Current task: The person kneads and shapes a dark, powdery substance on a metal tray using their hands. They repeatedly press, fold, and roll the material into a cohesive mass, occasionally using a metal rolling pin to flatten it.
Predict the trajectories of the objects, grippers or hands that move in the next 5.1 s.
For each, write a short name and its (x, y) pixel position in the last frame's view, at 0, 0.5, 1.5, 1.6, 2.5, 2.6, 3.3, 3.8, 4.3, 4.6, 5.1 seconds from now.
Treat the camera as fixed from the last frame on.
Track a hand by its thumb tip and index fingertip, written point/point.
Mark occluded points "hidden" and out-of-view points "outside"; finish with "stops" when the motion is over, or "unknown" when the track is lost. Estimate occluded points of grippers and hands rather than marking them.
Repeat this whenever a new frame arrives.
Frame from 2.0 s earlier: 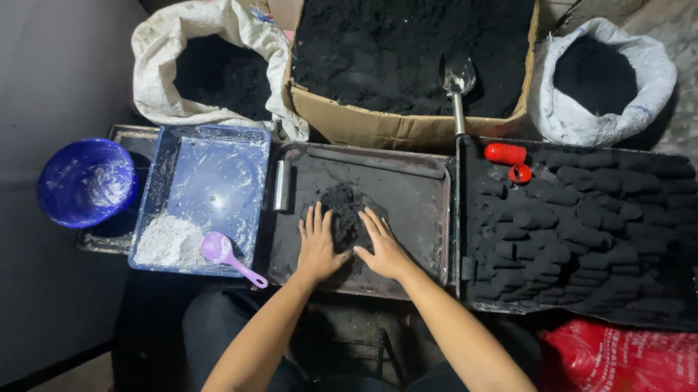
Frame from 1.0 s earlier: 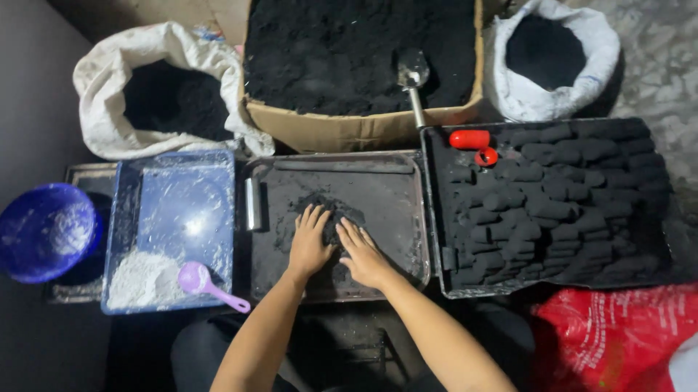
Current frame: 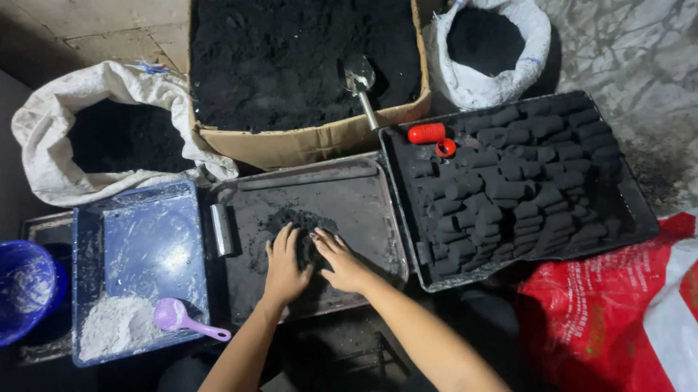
mound of black powder mixture: (304, 240) (289, 235) (297, 231) (298, 230) (296, 230) (296, 230) (293, 235) stops
left hand: (311, 264)/(298, 230) (315, 272)/(284, 222) (299, 254)/(294, 221) (298, 252)/(296, 222) (303, 257)/(288, 228) (301, 259)/(289, 228) (290, 264)/(288, 231) (293, 264)/(286, 232) (289, 262)/(287, 236) (298, 271)/(285, 237) (287, 265)/(288, 232)
right hand: (321, 272)/(314, 238) (287, 250)/(287, 223) (298, 246)/(296, 223) (305, 247)/(298, 224) (299, 240)/(290, 224) (299, 240)/(291, 224) (309, 243)/(294, 230) (286, 248)/(289, 229) (305, 251)/(292, 236) (296, 266)/(290, 236) (307, 250)/(294, 239)

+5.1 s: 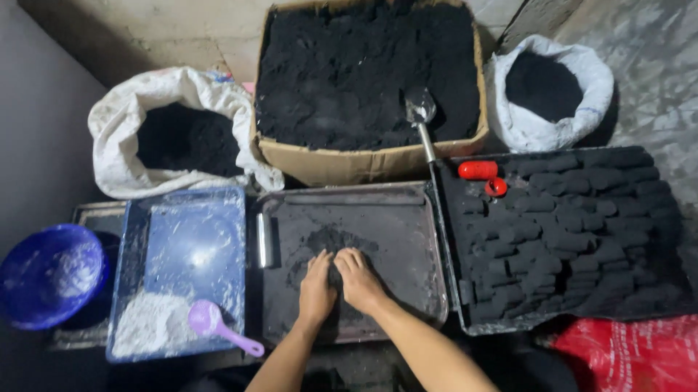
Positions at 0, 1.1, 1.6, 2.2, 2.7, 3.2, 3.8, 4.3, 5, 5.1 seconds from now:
left hand: (325, 289)/(331, 256) (335, 286)/(333, 262) (349, 327)/(322, 271) (323, 287)/(329, 256) (346, 296)/(309, 251) (331, 279)/(325, 249) (332, 298)/(320, 260) (322, 282)/(325, 258) (339, 280)/(321, 253) (336, 277)/(322, 254)
right hand: (347, 276)/(335, 263) (348, 275)/(336, 261) (351, 319)/(341, 278) (348, 275)/(333, 262) (331, 261)/(329, 236) (330, 268)/(331, 257) (337, 280)/(330, 253) (349, 277)/(332, 257) (333, 267)/(328, 255) (334, 266)/(330, 256)

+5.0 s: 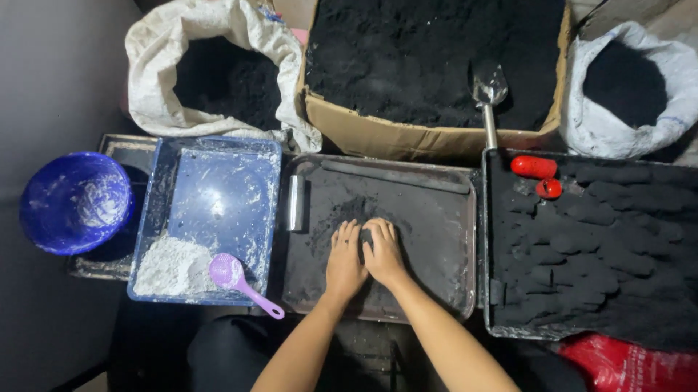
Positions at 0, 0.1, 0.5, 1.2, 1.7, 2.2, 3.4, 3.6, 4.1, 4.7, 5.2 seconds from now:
mound of black powder mixture: (362, 229) (361, 228) (361, 236) (364, 232) (354, 233) (359, 231) (365, 241) (360, 247) (361, 253) (362, 231) (362, 241)
left hand: (371, 257)/(357, 227) (368, 254)/(358, 228) (361, 265)/(357, 232) (355, 249)/(363, 229) (377, 272)/(344, 229) (360, 256)/(353, 226) (351, 255)/(354, 240) (337, 277)/(340, 255) (349, 292)/(342, 252) (369, 265)/(358, 225) (354, 266)/(359, 238)
right hand: (365, 243)/(364, 231) (367, 242)/(365, 232) (375, 258)/(365, 237) (382, 250)/(370, 227) (351, 238)/(346, 217) (360, 232)/(363, 227) (382, 257)/(378, 241) (381, 257)/(382, 245) (385, 265)/(376, 245) (364, 246)/(363, 223) (377, 261)/(366, 242)

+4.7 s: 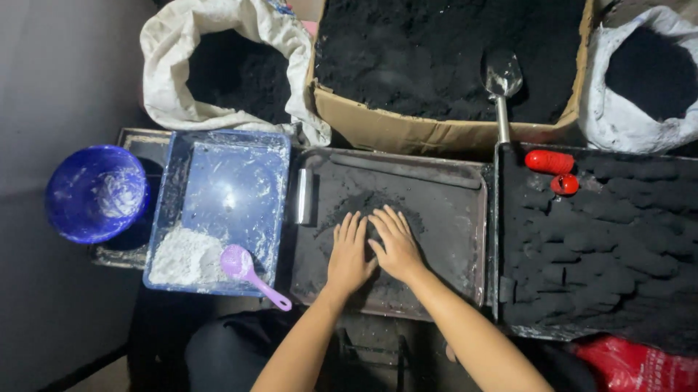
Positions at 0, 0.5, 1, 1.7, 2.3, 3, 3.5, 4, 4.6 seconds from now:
mound of black powder mixture: (369, 226) (368, 237) (369, 231) (367, 234) (372, 235) (362, 232) (368, 233) (372, 231) (371, 240)
left hand: (375, 261)/(365, 221) (361, 261)/(365, 234) (377, 263)/(363, 227) (368, 273)/(363, 230) (360, 258)/(366, 230) (376, 262)/(358, 224) (368, 264)/(363, 227) (362, 263)/(366, 222) (381, 300)/(348, 241)
right hand: (371, 242)/(370, 219) (384, 257)/(373, 238) (369, 243)/(371, 219) (374, 271)/(371, 237) (387, 247)/(375, 236) (363, 242)/(362, 222) (380, 240)/(367, 223) (386, 246)/(373, 224) (390, 298)/(393, 252)

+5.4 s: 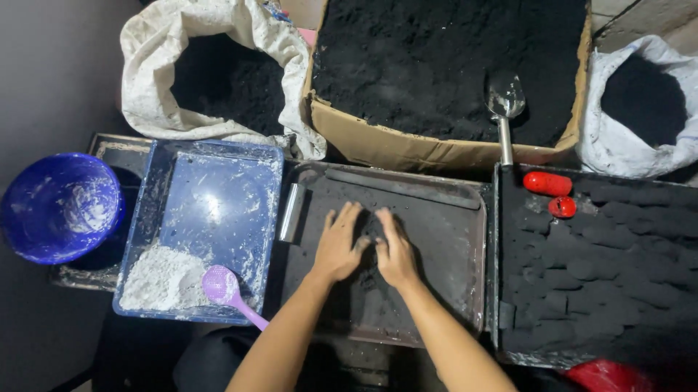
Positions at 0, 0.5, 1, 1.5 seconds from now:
mound of black powder mixture: (368, 242) (370, 242) (367, 259) (369, 260)
left hand: (372, 237)/(360, 209) (382, 229)/(376, 210) (364, 333)/(338, 267) (372, 296)/(343, 240)
right hand: (381, 239)/(386, 212) (383, 229)/(380, 202) (383, 307)/(403, 264) (377, 319)/(406, 275)

